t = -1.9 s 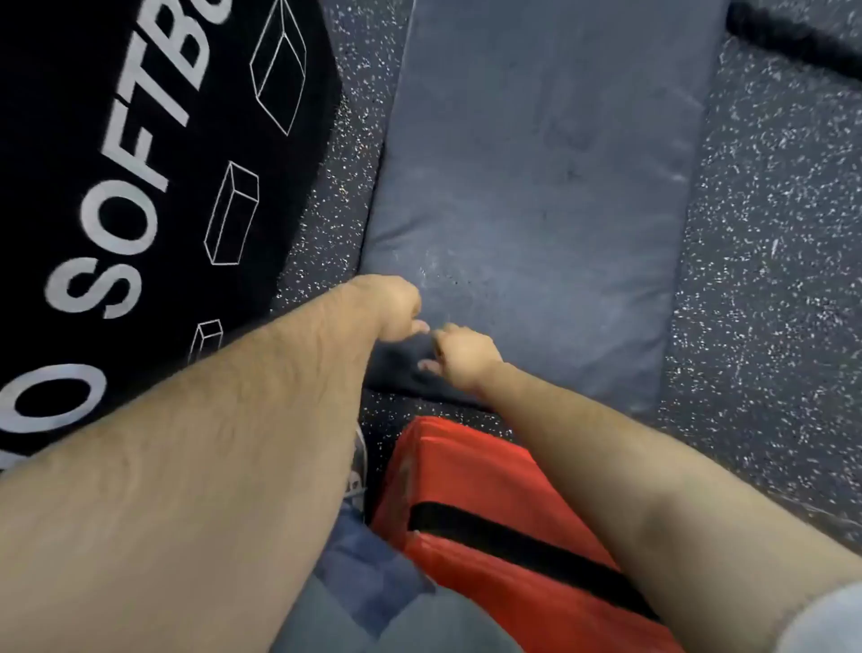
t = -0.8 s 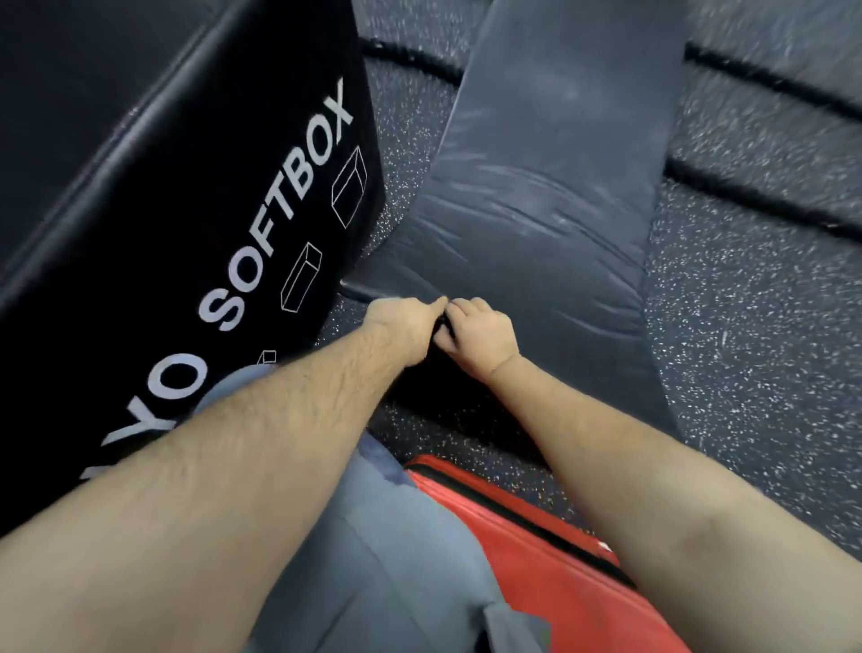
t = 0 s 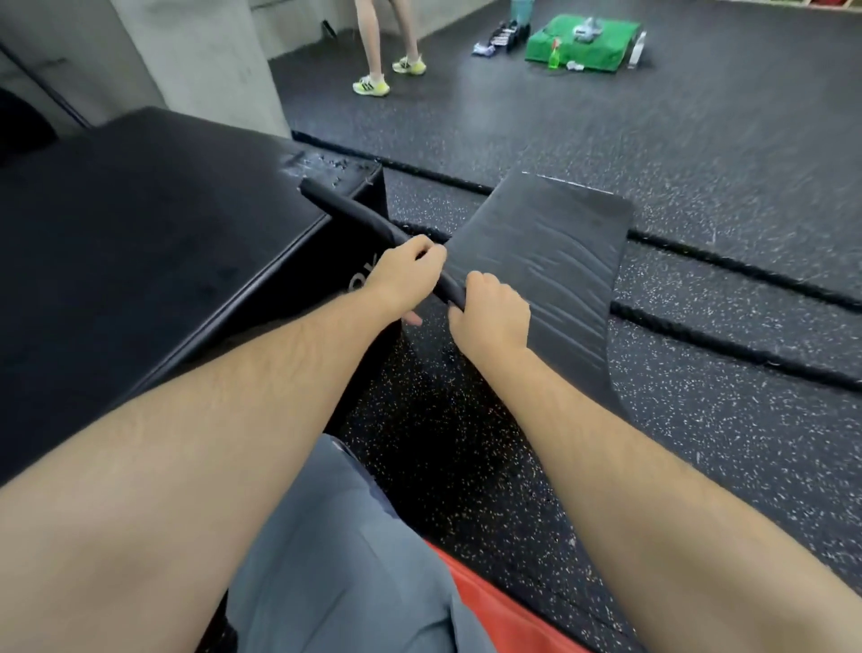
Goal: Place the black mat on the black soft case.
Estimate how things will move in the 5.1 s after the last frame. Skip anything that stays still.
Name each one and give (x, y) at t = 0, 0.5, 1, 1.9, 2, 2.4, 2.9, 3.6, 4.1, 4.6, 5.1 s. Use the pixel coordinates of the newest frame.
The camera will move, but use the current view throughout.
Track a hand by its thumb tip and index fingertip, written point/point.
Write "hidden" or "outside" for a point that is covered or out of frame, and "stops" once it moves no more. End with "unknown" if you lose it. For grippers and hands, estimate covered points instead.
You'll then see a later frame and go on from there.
black padded mat: (532, 269) (516, 232) (388, 224) (123, 335) (101, 356) (73, 405) (4, 501) outside outside outside outside
left hand: (445, 256)/(444, 266) (362, 143)/(365, 136) (133, 153)/(142, 120) outside outside outside outside unknown
right hand: (454, 299)/(472, 292) (377, 190)/(379, 182) (190, 252)/(166, 201) outside outside outside outside unknown

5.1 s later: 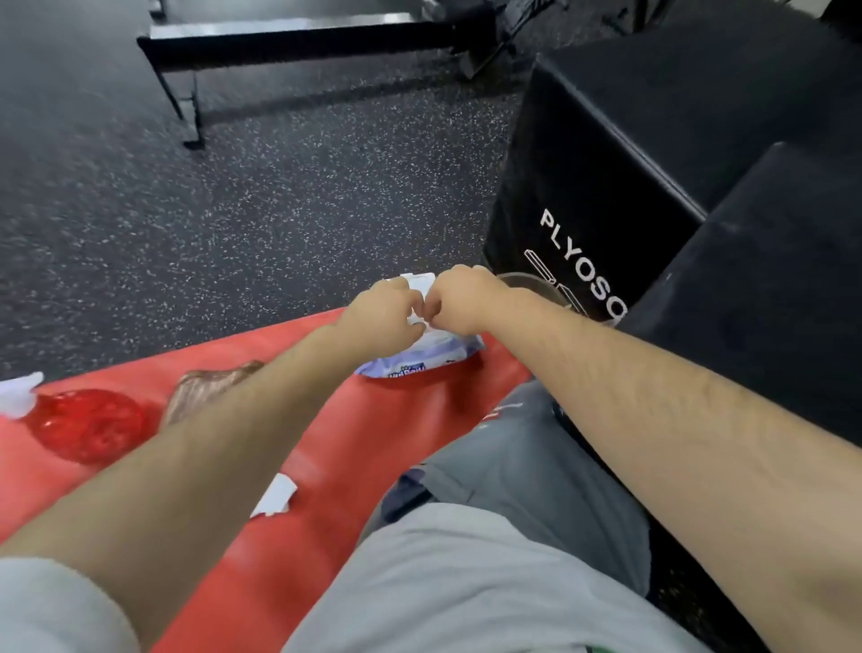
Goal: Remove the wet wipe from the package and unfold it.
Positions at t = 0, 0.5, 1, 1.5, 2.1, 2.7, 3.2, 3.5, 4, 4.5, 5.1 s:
white wet wipe: hidden hidden hidden (393, 319) (415, 290) (502, 212) (638, 175) (718, 195) outside outside outside
left hand: (419, 322)/(422, 317) (403, 318)/(407, 309) (386, 330)/(391, 318) (394, 330)/(391, 310) (393, 330)/(393, 315) (500, 238)/(489, 208) (647, 147)/(630, 149) (739, 153)/(713, 154) outside outside outside
right hand: (432, 311)/(428, 323) (426, 316)/(415, 326) (414, 318)/(415, 325) (410, 319)/(409, 317) (433, 258)/(436, 256) (533, 154)/(541, 162) (683, 168)/(665, 188) (791, 183)/(860, 148) outside outside outside

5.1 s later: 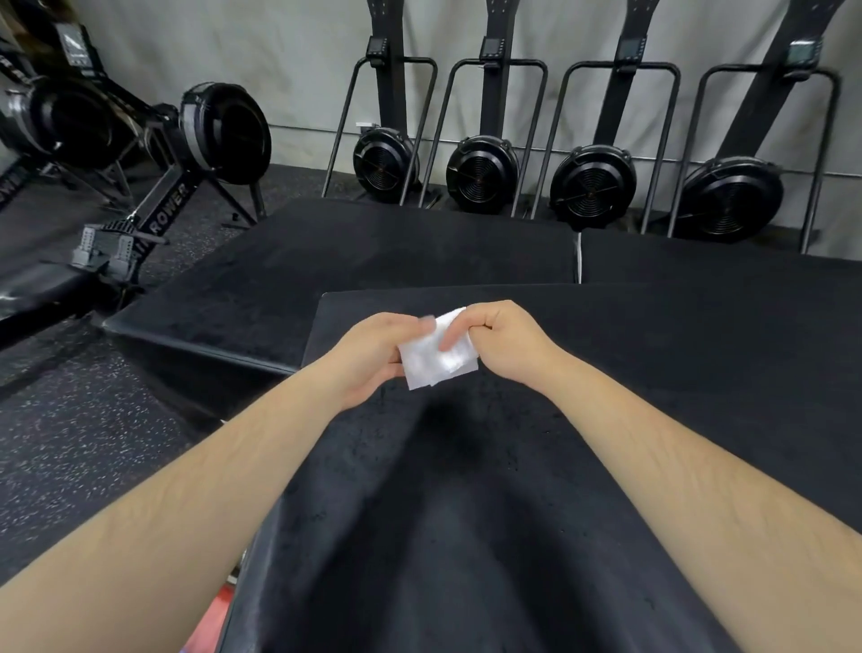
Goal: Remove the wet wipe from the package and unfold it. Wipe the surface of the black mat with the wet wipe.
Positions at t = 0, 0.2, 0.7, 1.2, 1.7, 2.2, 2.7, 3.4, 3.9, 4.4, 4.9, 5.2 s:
black padded mat: (552, 464) (552, 464) (552, 464) (552, 464) (530, 445) (498, 436) (457, 382) (388, 359) stops
white wet wipe: (438, 351) (436, 351) (402, 358) (351, 363) (363, 354) (355, 339) (332, 299) (318, 306) (313, 308) (321, 313) (311, 331) (319, 333)
left hand: (430, 319)/(436, 337) (426, 348)/(428, 343) (397, 348)/(410, 352) (344, 357)/(347, 347) (331, 380)/(298, 368) (328, 395)/(295, 388) (324, 330)/(314, 313) (322, 338)/(317, 312) (313, 312)/(321, 312) (315, 336)/(311, 311) (312, 314)/(319, 331) (312, 312)/(310, 324)
right hand: (482, 336)/(441, 348) (455, 321)/(447, 302) (401, 369)/(389, 362) (361, 353)/(353, 352) (379, 343)/(370, 348) (374, 330)/(362, 332) (335, 298)/(336, 291) (320, 312)/(323, 310) (315, 319)/(314, 319) (327, 319)/(322, 312) (309, 347)/(308, 336) (319, 348)/(317, 334)

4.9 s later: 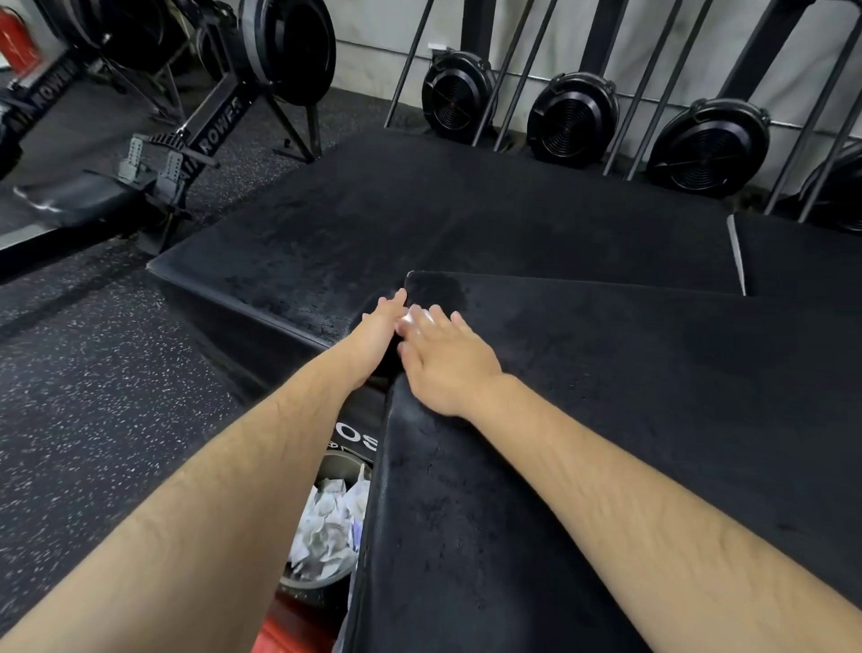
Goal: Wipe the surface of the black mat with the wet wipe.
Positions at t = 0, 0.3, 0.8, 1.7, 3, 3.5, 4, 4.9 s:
black padded mat: (613, 458) (613, 458) (613, 458) (675, 541) (664, 573) (690, 591) (692, 628) outside
white wet wipe: (409, 318) (422, 323) (408, 371) (439, 339) (409, 382) (447, 381) (390, 424) (423, 474)
left hand: (414, 296)/(408, 311) (411, 292)/(398, 301) (411, 315)/(400, 286) (399, 360)/(406, 331) (391, 389)/(403, 347) (390, 390)/(406, 350) (376, 443)/(396, 395) (398, 454)/(407, 403)
right hand: (408, 342)/(402, 322) (423, 347)/(416, 323) (400, 401)/(402, 364) (440, 359)/(438, 330) (437, 400)/(430, 408) (483, 413)/(474, 405) (413, 436)/(393, 436) (458, 497)/(446, 509)

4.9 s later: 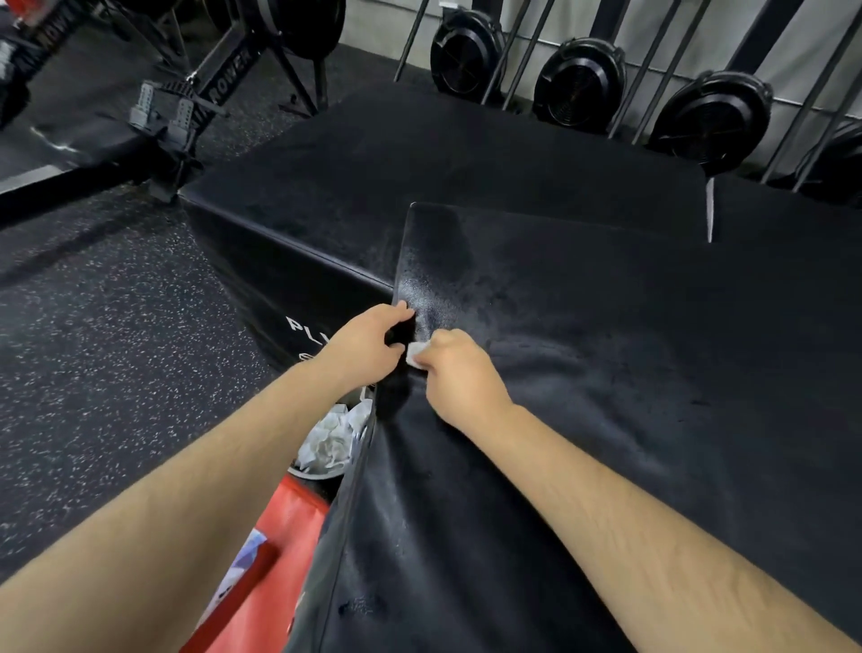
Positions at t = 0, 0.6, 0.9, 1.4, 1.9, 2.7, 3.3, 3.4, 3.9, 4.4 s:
black padded mat: (606, 424) (603, 430) (606, 441) (615, 443) (607, 439) (612, 444) (611, 454) (615, 453) (613, 451) (608, 447)
white wet wipe: (418, 354) (400, 362) (434, 348) (443, 360) (423, 352) (417, 374) (406, 388) (407, 388) (415, 405) (391, 399)
left hand: (397, 347)/(406, 308) (386, 370)/(396, 322) (381, 362)/(407, 338) (377, 375)/(407, 356) (380, 384)/(407, 365) (383, 386)/(402, 339) (369, 408)/(400, 359) (371, 408)/(401, 361) (387, 416)/(412, 368) (386, 427)/(402, 374)
right hand: (445, 374)/(434, 380) (426, 370)/(412, 385) (465, 368)/(456, 374) (471, 380)/(460, 390) (455, 361)/(438, 370) (443, 382)/(425, 386) (430, 395)/(410, 403) (428, 396)/(405, 396) (428, 405)/(417, 431) (406, 407)/(386, 410)

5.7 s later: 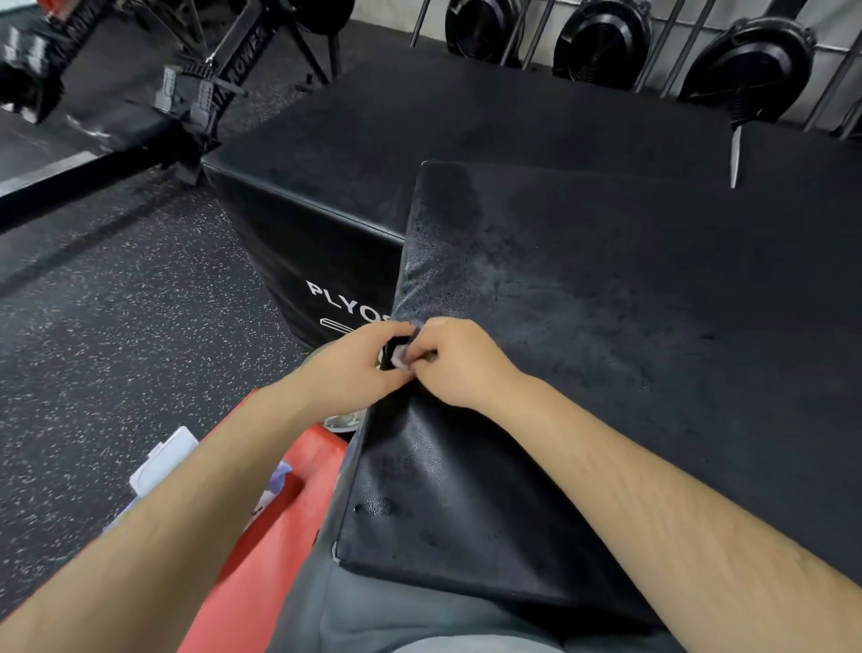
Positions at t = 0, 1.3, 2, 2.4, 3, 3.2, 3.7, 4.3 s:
black padded mat: (613, 377) (619, 374) (615, 382) (619, 379) (617, 389) (621, 393) (637, 393) (625, 392)
white wet wipe: (400, 357) (424, 360) (398, 384) (397, 383) (392, 396) (383, 409) (437, 384) (389, 432)
left hand: (407, 371)/(417, 334) (416, 385)/(415, 335) (425, 409)/(422, 369) (415, 410)/(416, 374) (405, 424)/(411, 377) (409, 430)/(404, 390) (402, 426)/(405, 375) (368, 408)/(399, 395)
right hand: (415, 361)/(403, 365) (423, 355)/(427, 370) (410, 387)/(398, 389) (402, 383)/(395, 387) (406, 394)/(390, 398) (401, 414)/(383, 421) (440, 381)/(434, 389) (395, 428)/(390, 443)

